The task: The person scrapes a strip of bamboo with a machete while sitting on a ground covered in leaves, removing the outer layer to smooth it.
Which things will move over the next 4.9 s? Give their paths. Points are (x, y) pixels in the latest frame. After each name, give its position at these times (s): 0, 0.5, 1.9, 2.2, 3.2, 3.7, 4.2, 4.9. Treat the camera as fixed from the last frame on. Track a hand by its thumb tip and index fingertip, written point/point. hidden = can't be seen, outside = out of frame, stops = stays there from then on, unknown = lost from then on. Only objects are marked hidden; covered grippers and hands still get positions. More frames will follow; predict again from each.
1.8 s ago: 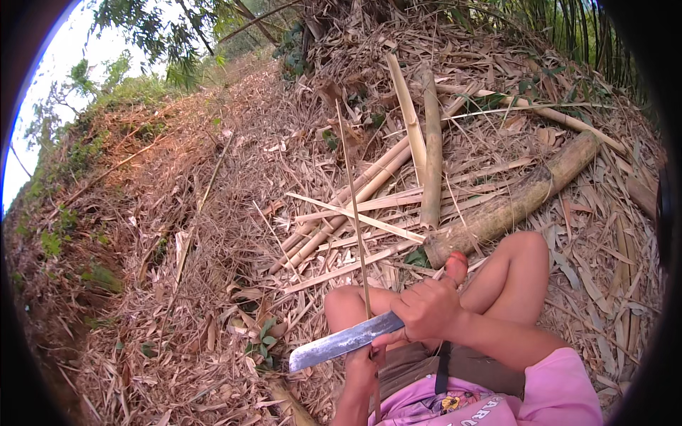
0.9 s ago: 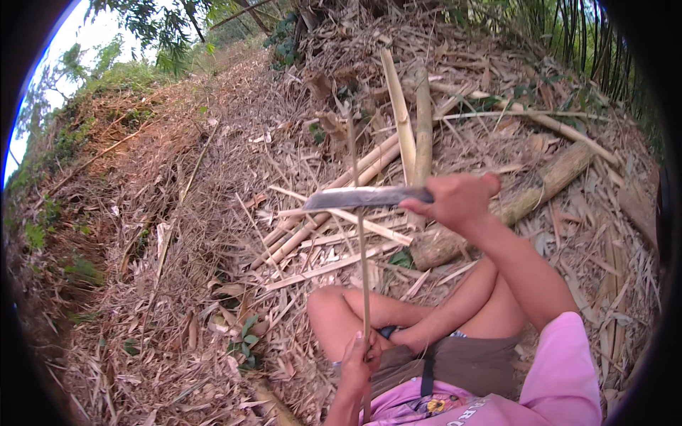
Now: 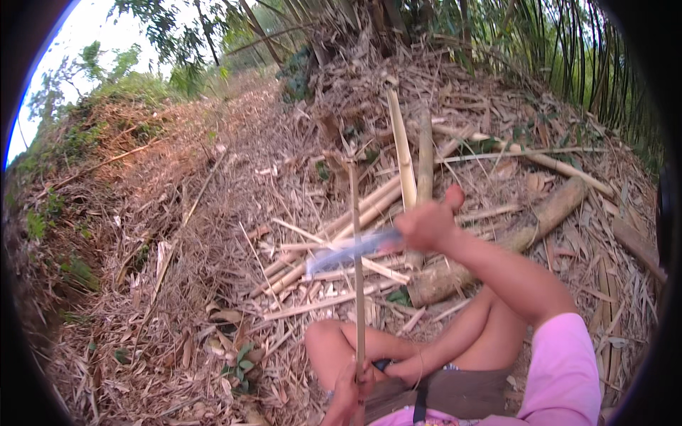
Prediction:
machete with red handle: (373, 243) (388, 204) (408, 266) (422, 265) (349, 316) (402, 292) (401, 309) (353, 368)
long flat bamboo strip: (360, 325) (360, 329) (376, 345) (386, 351) (202, 262) (234, 357) (340, 378) (369, 343)
left hand: (355, 356)/(366, 368) (352, 352)/(364, 364) (366, 334)/(387, 346) (360, 338)/(390, 354) (244, 307)/(265, 311) (264, 377)/(230, 381) (291, 404)/(282, 389) (354, 353)/(366, 363)
right hand: (386, 228)/(418, 221) (391, 226)/(420, 217) (393, 292)/(389, 300) (402, 283)/(411, 291) (350, 351)/(350, 347) (392, 325)/(398, 331) (403, 331)/(410, 331) (371, 379)/(394, 365)

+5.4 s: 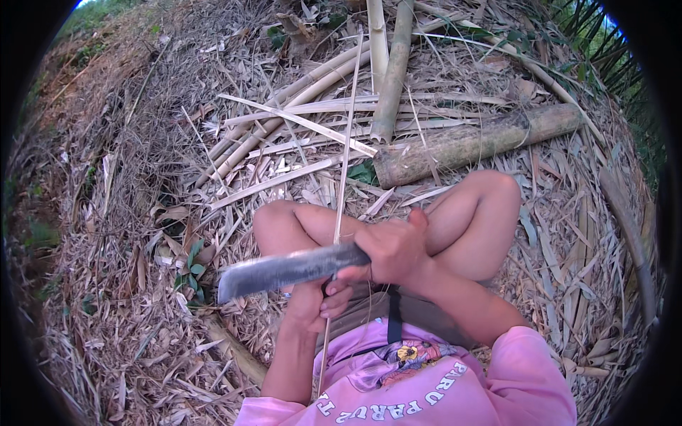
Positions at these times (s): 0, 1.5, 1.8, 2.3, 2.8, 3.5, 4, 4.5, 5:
machete with red handle: (320, 263) (359, 187) (350, 182) (333, 253) (370, 207) (398, 101) (366, 165) (420, 114) (418, 111)
long flat bamboo strip: (336, 245) (343, 246) (344, 247) (343, 222) (339, 241) (353, 273) (334, 281) (315, 280) (321, 250)
left hand: (331, 257)/(342, 268) (329, 277)/(351, 306) (330, 274)/(351, 298) (347, 257)/(352, 273) (338, 275)/(345, 302) (349, 310)/(349, 338) (335, 324)/(336, 347) (315, 294)/(330, 308) (318, 264)/(336, 272)
right hand: (338, 274)/(373, 245) (391, 186)/(416, 182) (372, 189)/(402, 182) (346, 260)/(373, 224) (389, 203)/(415, 178) (416, 118)/(440, 130) (396, 140)/(421, 140) (428, 116)/(444, 137) (424, 117)/(440, 139)

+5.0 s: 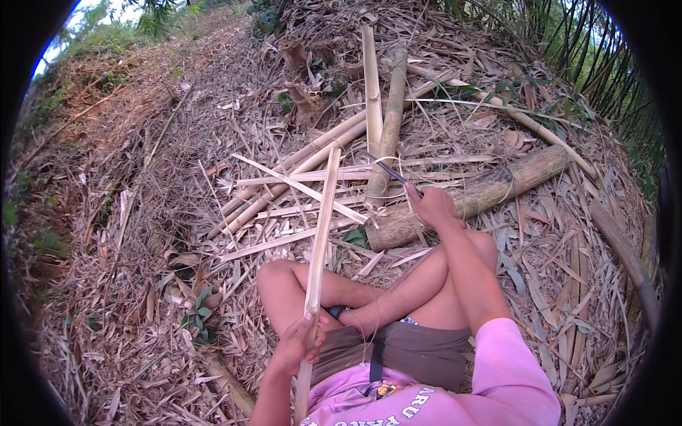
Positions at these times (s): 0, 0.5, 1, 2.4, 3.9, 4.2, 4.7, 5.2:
machete with red handle: (403, 180) (336, 258) (331, 287) (348, 235) (309, 305) (327, 301) (383, 215) (313, 293)
long flat bamboo strip: (312, 304) (320, 279) (326, 268) (316, 324) (305, 282) (320, 279) (304, 290) (321, 275)
left hand: (309, 315)/(325, 322) (317, 291)/(331, 294) (325, 296)/(335, 304) (308, 361)/(315, 372) (298, 290)/(311, 300) (313, 293)/(324, 298) (299, 295)/(316, 301) (315, 305)/(330, 312)
right hand: (407, 185)/(425, 204) (356, 265)/(370, 256) (350, 282)/(372, 263) (378, 208)/(400, 209) (326, 315)/(351, 287) (340, 307)/(367, 275) (378, 231)/(393, 231) (332, 301)/(366, 274)

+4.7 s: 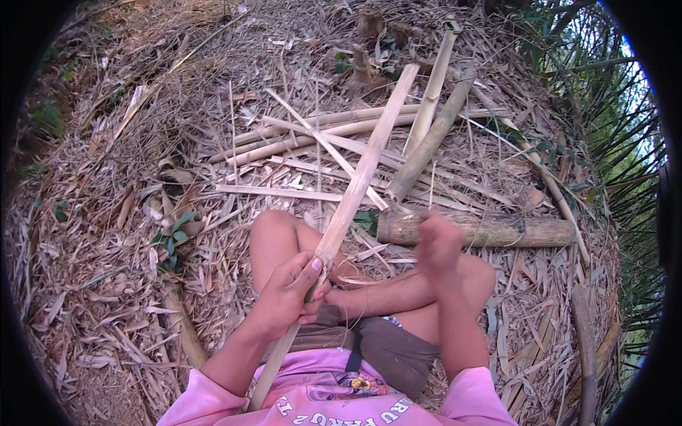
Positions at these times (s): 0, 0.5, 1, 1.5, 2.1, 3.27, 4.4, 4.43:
machete with red handle: (428, 213) (329, 262) (453, 170) (475, 163) (429, 213) (347, 274) (413, 224) (412, 226)
long flat bamboo strip: (325, 256) (348, 247) (335, 310) (338, 322) (340, 271) (352, 259) (339, 268) (339, 265)
left hand: (319, 259)/(332, 272) (330, 276)/(342, 288) (320, 313)/(328, 330) (317, 334)/(322, 346) (315, 281)/(333, 293) (333, 280)/(344, 282) (322, 284)/(320, 284) (322, 285)/(320, 284)
right hand: (423, 226)/(426, 231) (350, 278)/(387, 262) (442, 197)/(451, 211) (465, 179)/(463, 199) (414, 225)/(419, 234) (361, 292)/(394, 287) (361, 254)/(362, 259) (360, 253)/(361, 259)

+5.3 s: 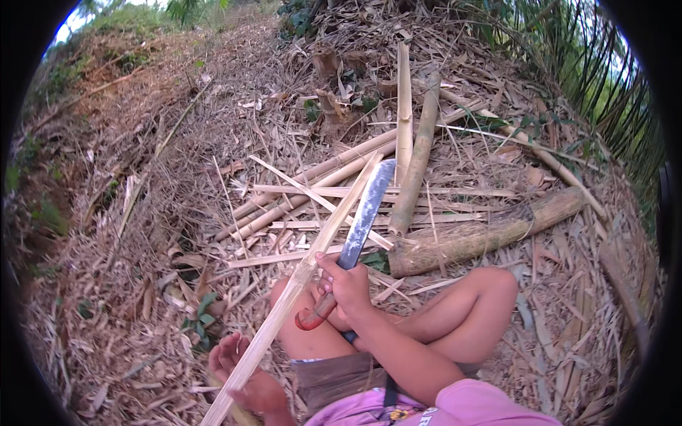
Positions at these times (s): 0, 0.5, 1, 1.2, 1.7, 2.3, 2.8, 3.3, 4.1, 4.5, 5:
machete with red handle: (356, 236) (355, 255) (373, 280) (373, 284) (326, 207) (297, 176) (300, 167) (298, 169) (306, 165) (305, 165) (285, 180)
long flat bamboo strip: (288, 298) (231, 200) (275, 141) (290, 130) (268, 168) (263, 188) (248, 194) (251, 195) (251, 193) (250, 194) (249, 199)
left hand: (230, 377)/(233, 350) (176, 215)/(206, 222) (255, 126)/(273, 141) (266, 116)/(283, 135) (237, 163)/(257, 171) (237, 192)/(256, 193) (193, 264)/(193, 211) (187, 254)/(206, 227) (190, 252)/(213, 225) stops
right hand: (319, 253)/(325, 263) (338, 275)/(331, 284) (360, 299)/(353, 306) (360, 303)/(353, 315) (335, 230)/(333, 241) (310, 183)/(323, 188) (310, 177)/(323, 184) (305, 183)/(319, 188) (317, 178)/(330, 184) (314, 178)/(328, 184) (301, 187)/(312, 190)

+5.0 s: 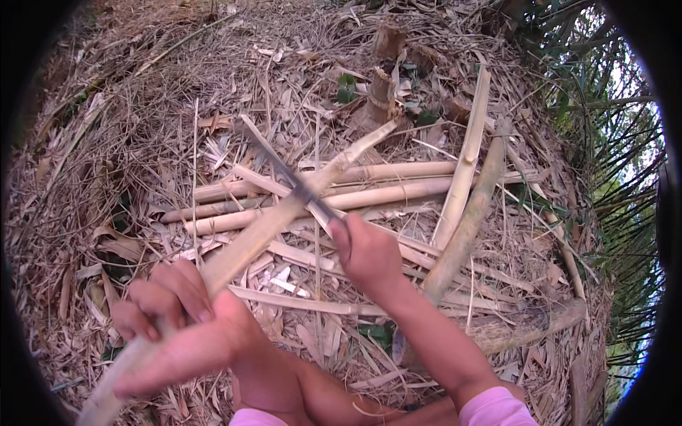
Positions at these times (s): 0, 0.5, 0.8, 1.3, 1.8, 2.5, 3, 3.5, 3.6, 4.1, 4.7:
machete with red handle: (309, 196) (313, 193) (324, 189) (377, 168) (375, 184) (342, 184) (358, 185) (306, 231) (353, 186) (291, 234) (348, 196)
long flat bamboo strip: (240, 251) (239, 252) (240, 252) (243, 246) (228, 245) (249, 266) (269, 258) (262, 269) (275, 263) (257, 252) (278, 227)
left hand: (110, 393)/(150, 324) (115, 404)/(145, 329) (109, 395)/(143, 321) (109, 377)/(151, 314) (101, 363)/(137, 302) (127, 415)/(159, 338) (130, 407)/(172, 341) (142, 423)/(175, 354) (137, 415)/(175, 348) (122, 396)/(162, 330) (116, 395)/(159, 340)
right hand: (337, 226)/(347, 230) (347, 210)/(357, 217) (352, 217)/(357, 225) (371, 195)/(376, 206) (373, 224)/(374, 228) (364, 218)/(375, 225) (368, 206)/(377, 217) (349, 221)/(366, 225) (359, 211)/(374, 218) (344, 217)/(363, 224) (376, 222)/(386, 228)

